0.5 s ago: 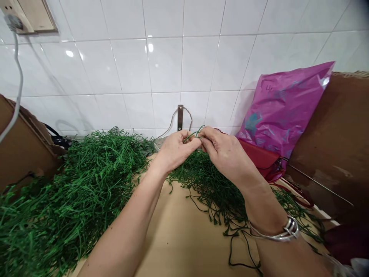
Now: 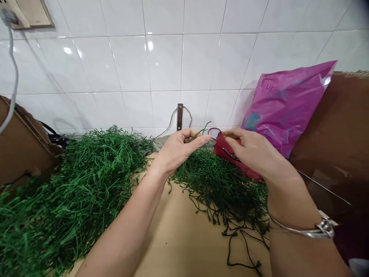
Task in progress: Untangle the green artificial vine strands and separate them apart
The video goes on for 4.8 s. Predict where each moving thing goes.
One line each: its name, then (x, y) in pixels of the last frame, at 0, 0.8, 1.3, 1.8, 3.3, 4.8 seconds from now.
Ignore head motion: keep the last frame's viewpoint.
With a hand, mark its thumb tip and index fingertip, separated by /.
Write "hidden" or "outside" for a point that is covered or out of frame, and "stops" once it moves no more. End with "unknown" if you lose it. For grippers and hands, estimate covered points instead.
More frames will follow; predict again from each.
tangled bunch of green vine strands: (196, 148) (177, 155) (191, 154) (203, 153) (205, 156) (196, 230)
left hand: (214, 136)/(202, 143) (178, 116)/(174, 127) (202, 127)/(202, 133) (211, 140)/(201, 149) (205, 144)/(198, 151) (189, 211)/(192, 216)
right hand: (227, 139)/(219, 139) (185, 183)/(189, 199) (200, 148)/(198, 147) (210, 138)/(210, 139) (211, 139)/(209, 140) (206, 185)/(206, 186)

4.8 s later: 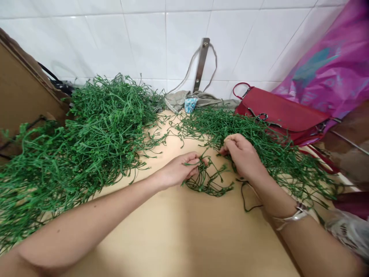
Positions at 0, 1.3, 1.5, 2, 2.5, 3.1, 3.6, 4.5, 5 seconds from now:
tangled bunch of green vine strands: (208, 177) (204, 173) (205, 172) (201, 171) (206, 181) (205, 168) (207, 164) (208, 170) (206, 173)
left hand: (203, 162)/(205, 167) (201, 152)/(202, 158) (201, 151)/(202, 156) (196, 146)/(196, 154) (213, 150)/(217, 166) (205, 153)/(203, 151) (204, 152)/(200, 154) (211, 158)/(203, 162) (208, 160)/(197, 172)
right hand: (222, 142)/(222, 143) (210, 148)/(207, 152) (210, 146)/(206, 150) (210, 148)/(206, 149) (256, 128)/(246, 134) (204, 150)/(203, 157) (210, 153)/(208, 154) (240, 130)/(231, 132) (203, 159)/(206, 169)

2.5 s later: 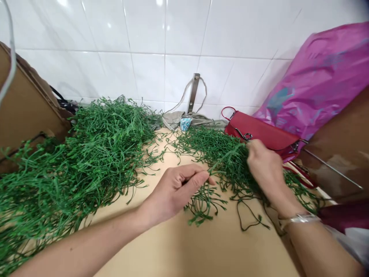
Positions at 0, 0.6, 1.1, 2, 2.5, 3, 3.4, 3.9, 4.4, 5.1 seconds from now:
tangled bunch of green vine strands: (203, 197) (202, 184) (203, 180) (205, 186) (203, 189) (213, 233) (206, 230) (201, 170) (196, 171) (194, 182)
left hand: (209, 168)/(213, 182) (201, 169)/(199, 167) (201, 169)/(197, 170) (206, 174)/(200, 178) (205, 176)/(195, 187) (207, 215)/(192, 221) (193, 197)/(187, 212) (199, 166)/(193, 169) (198, 165)/(188, 170) (201, 168)/(190, 179)
right hand: (244, 147)/(237, 152) (200, 167)/(200, 173) (205, 169)/(204, 170) (231, 149)/(224, 150) (199, 175)/(203, 185) (216, 220)/(231, 231) (239, 191)/(249, 208) (227, 154)/(222, 149) (202, 164)/(197, 167) (199, 173)/(199, 181)

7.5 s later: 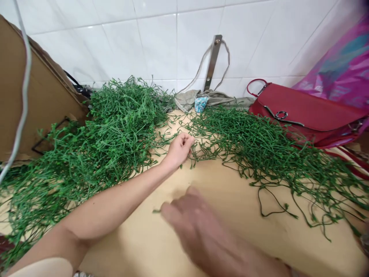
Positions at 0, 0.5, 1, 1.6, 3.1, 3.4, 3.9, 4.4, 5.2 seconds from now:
tangled bunch of green vine strands: (199, 149) (202, 152) (210, 151) (210, 147) (205, 163) (201, 161) (208, 156) (204, 158) (211, 161)
left hand: (197, 140)/(194, 146) (200, 137)/(197, 138) (210, 146)/(208, 143) (202, 141)/(197, 141) (212, 145)/(201, 147) (207, 143)/(193, 146) (204, 141)/(196, 144) (207, 142)/(200, 147) (204, 138)/(201, 144)
right hand: (180, 201)/(178, 215) (232, 137)/(242, 119) (213, 147)/(212, 150) (222, 137)/(223, 145) (204, 152)/(209, 157) (204, 159)/(201, 167) (252, 127)/(257, 116) (205, 152)/(199, 158) (233, 146)/(227, 134)

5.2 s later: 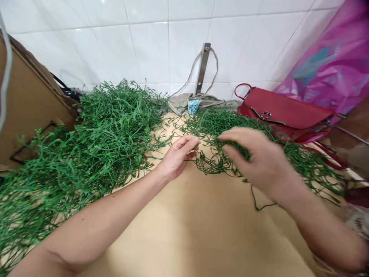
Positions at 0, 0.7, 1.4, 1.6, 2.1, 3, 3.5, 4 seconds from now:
tangled bunch of green vine strands: (208, 160) (218, 169) (208, 167) (209, 168) (201, 174) (204, 174) (201, 185) (207, 176)
left hand: (200, 138)/(197, 145) (216, 147)/(201, 144) (215, 147)/(208, 157) (216, 150)/(211, 156) (212, 156)/(210, 162) (211, 157)/(207, 162) (216, 159)/(208, 167) (209, 153)/(204, 161)
right hand: (228, 146)/(221, 134) (223, 149)/(221, 151) (226, 148)/(218, 145) (220, 148)/(211, 155) (222, 152)/(218, 155) (217, 159)/(212, 162) (230, 147)/(227, 151) (251, 138)/(249, 132)

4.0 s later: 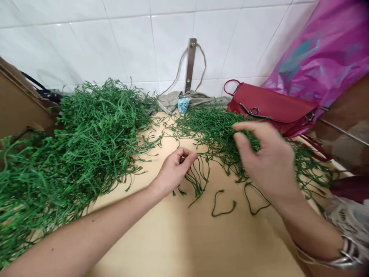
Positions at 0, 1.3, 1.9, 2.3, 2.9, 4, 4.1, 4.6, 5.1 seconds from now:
tangled bunch of green vine strands: (195, 177) (194, 178) (198, 174) (193, 178) (195, 183) (193, 168) (192, 168) (194, 173) (189, 173)
single green vine strand with two buds: (219, 212) (219, 212) (219, 212) (213, 220) (213, 223) (214, 220) (213, 223) stops
left hand: (196, 152)/(192, 161) (197, 154)/(194, 162) (197, 155)/(196, 160) (200, 157)/(198, 165) (200, 160)/(201, 166) (192, 150)/(190, 148) (193, 151)/(192, 149) (204, 164)/(200, 164) (200, 162)/(197, 162)
right hand: (236, 136)/(235, 129) (256, 128)/(251, 123) (201, 159)/(201, 154) (212, 154)/(211, 162) (252, 132)/(247, 127) (202, 161)/(201, 164) (202, 160)/(202, 165) (204, 157)/(203, 159) (205, 155)/(203, 158)

